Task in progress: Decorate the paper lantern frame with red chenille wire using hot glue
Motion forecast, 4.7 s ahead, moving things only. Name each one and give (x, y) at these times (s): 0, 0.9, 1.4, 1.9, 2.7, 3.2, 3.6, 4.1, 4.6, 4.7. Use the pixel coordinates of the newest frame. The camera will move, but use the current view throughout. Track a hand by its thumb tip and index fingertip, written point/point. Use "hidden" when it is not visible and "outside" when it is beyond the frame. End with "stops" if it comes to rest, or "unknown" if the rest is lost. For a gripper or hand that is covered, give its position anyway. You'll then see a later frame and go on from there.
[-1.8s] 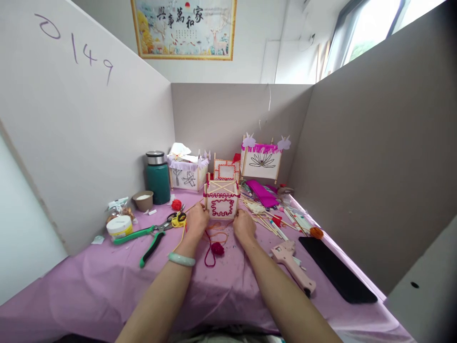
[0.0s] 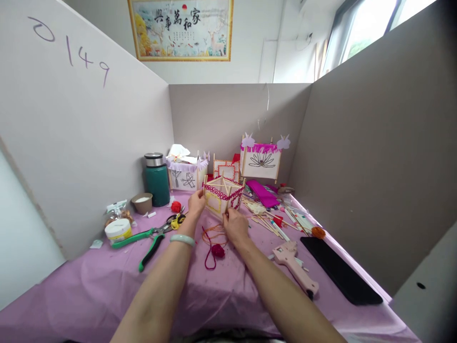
left hand: (207, 191)/(203, 188) (206, 193)/(203, 192) (203, 197)/(201, 189) (206, 197)/(202, 194) (209, 202)/(209, 202) (225, 208)/(220, 211) (220, 207)/(215, 208) (209, 204)/(204, 206) (208, 210)/(204, 210) (208, 209)/(204, 209)
right hand: (226, 214)/(227, 213) (233, 214)/(237, 211) unknown

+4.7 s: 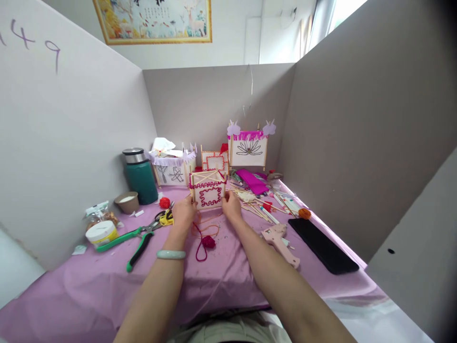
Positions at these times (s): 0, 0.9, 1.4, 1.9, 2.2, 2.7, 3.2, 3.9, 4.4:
left hand: (196, 202)/(193, 203) (192, 204)/(188, 200) (197, 198)/(194, 201) (211, 200)/(208, 204) (211, 201)/(208, 204) (214, 205)/(206, 208) (210, 211)/(206, 212) (202, 205)/(192, 212) (196, 207)/(191, 210)
right hand: (219, 195)/(223, 190) (215, 204)/(219, 203) (209, 206)/(215, 209) (217, 200)/(216, 187) (217, 202)/(215, 188) (225, 194)/(229, 189) unknown

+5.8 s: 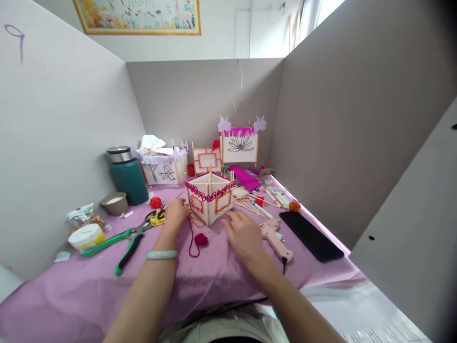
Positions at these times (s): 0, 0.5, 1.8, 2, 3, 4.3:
pink hot glue gun: (275, 238) (271, 233) (231, 213) (230, 212) (260, 225) (254, 232)
left hand: (189, 201)/(186, 199) (206, 203)/(205, 200) (206, 201)/(209, 201) (206, 202)/(210, 202) (209, 196)/(206, 190) (188, 174)/(188, 175)
right hand: (227, 221)/(229, 219) (274, 240)/(279, 228) (232, 212)/(223, 218) (229, 210)/(221, 217) (259, 231)/(266, 223) (226, 172)/(229, 168)

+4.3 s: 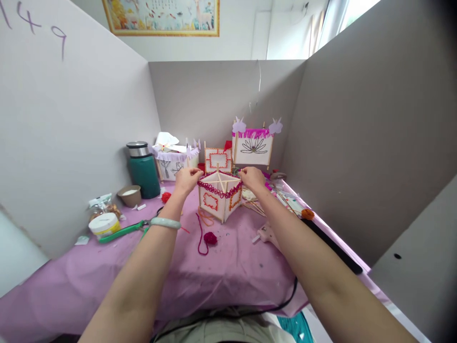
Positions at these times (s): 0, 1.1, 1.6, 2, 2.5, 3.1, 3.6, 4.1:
paper lantern with wooden frame and red wire trim: (220, 195) (212, 170) (214, 185) (212, 190) stops
pink hot glue gun: (267, 234) (267, 234) (267, 234) (267, 234) (267, 234) (267, 234) (275, 238) (254, 228)
left hand: (201, 172)/(201, 173) (193, 144)/(193, 148) (199, 161)/(199, 164) (196, 170)/(196, 173) (198, 171)/(197, 170) (243, 212)/(246, 211) (127, 253)/(120, 258) (137, 239)/(141, 235)
right hand: (239, 173)/(242, 169) (222, 212)/(224, 213) (272, 178)/(265, 185) (261, 178)/(263, 176) unknown

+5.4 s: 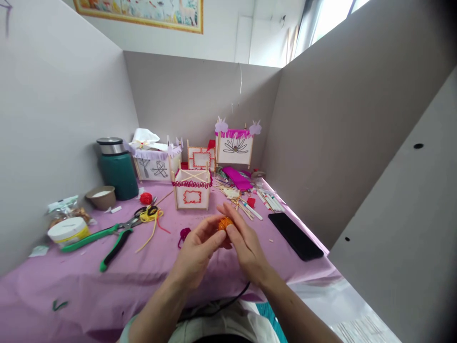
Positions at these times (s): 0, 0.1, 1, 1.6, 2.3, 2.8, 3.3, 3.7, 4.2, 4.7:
orange yarn ball: (226, 225) (222, 228) (200, 219) (213, 261) (211, 256) (217, 260) (200, 257) (180, 263) (128, 208) (128, 208)
left hand: (225, 230)/(227, 217) (220, 231)/(222, 219) (206, 224)/(200, 218) (213, 260)/(210, 250) (207, 265)/(210, 255) (215, 267)/(221, 259) (204, 264)/(209, 248) (191, 260)/(195, 242) (178, 212)/(179, 207) (214, 238)/(217, 236)
right hand: (229, 226)/(224, 205) (237, 219)/(225, 203) (212, 256)/(212, 262) (226, 264)/(227, 280) (219, 289)/(222, 304) (224, 259)/(223, 275) (213, 268)/(216, 285) (212, 257)/(210, 267) (214, 232)/(216, 244) (215, 232)/(218, 246)

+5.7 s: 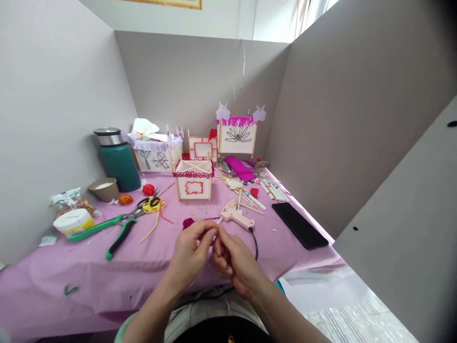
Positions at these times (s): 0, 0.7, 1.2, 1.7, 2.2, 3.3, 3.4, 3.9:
left hand: (215, 230)/(221, 230) (222, 249)/(224, 255) (192, 239)/(186, 258) unknown
right hand: (221, 225)/(218, 253) (225, 244)/(225, 276) (275, 230)/(271, 232) (311, 259)/(308, 258) (222, 237)/(215, 244) (217, 240)/(211, 249) (217, 242)/(212, 246) (214, 251)/(209, 254)

